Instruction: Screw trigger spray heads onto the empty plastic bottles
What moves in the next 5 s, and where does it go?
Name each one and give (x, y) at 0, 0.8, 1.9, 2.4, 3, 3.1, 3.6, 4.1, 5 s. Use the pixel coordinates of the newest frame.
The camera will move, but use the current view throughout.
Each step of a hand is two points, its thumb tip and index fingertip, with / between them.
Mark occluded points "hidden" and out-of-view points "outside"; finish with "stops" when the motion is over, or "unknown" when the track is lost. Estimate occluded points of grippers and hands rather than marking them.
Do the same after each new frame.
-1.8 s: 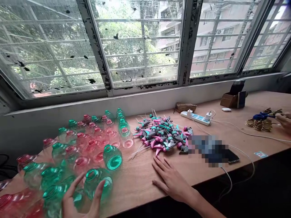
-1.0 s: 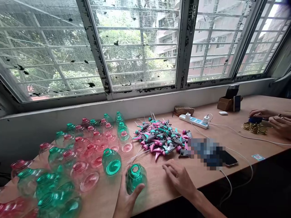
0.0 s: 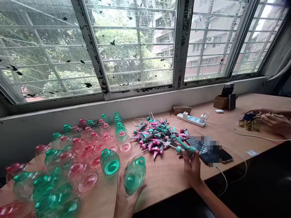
green transparent plastic bottle: (135, 175) (137, 181) (145, 178) (146, 170) (146, 174) (146, 173) (145, 172) (138, 172) (139, 170)
teal and gray trigger spray head: (187, 149) (181, 158) (171, 165) (173, 164) (173, 164) (173, 164) (172, 163) (165, 161) (165, 165)
left hand: (142, 180)/(128, 165) (140, 188)/(128, 170) (137, 181)/(130, 165) (138, 182)/(132, 164) (143, 187)/(130, 163) (143, 185)/(130, 163) (142, 185)/(129, 163) (139, 181)/(122, 163) (138, 175)/(136, 163)
right hand: (183, 152)/(182, 150) (182, 149)/(180, 152) (161, 174)/(161, 168) (163, 172)/(163, 166) (162, 173)/(162, 166) (162, 171)/(163, 167) (161, 167)/(164, 166) (156, 166)/(158, 171) (155, 168)/(156, 171)

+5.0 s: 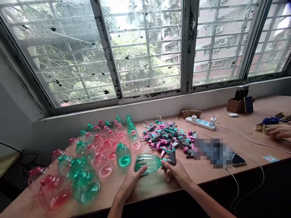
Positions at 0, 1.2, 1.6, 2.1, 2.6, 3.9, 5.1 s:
left hand: (147, 164)/(145, 156) (148, 179)/(137, 156) (147, 177)/(137, 156) (149, 178)/(137, 155) (148, 179)/(137, 155) (147, 178)/(138, 156) (144, 178)/(139, 155)

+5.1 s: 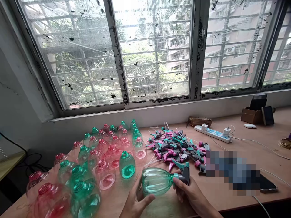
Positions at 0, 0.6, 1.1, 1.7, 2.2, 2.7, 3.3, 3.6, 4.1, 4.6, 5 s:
right hand: (173, 177)/(173, 177) (174, 176)/(174, 177) (174, 174)/(173, 176) (174, 176)/(174, 179) (173, 176)/(173, 181) (174, 175)/(174, 181) (174, 174)/(174, 183) (174, 174)/(174, 182) (173, 175)/(174, 183) (173, 175)/(173, 185) (173, 175)/(173, 186)

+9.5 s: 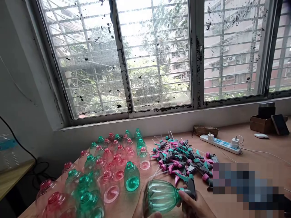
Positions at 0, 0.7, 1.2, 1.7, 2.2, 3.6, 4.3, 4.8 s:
right hand: (179, 189)/(179, 199) (179, 189)/(178, 197) (179, 190)/(179, 200) (180, 189)/(179, 194) (180, 188)/(180, 193) (180, 188)/(180, 197) (180, 187)/(179, 191) (180, 187)/(179, 192)

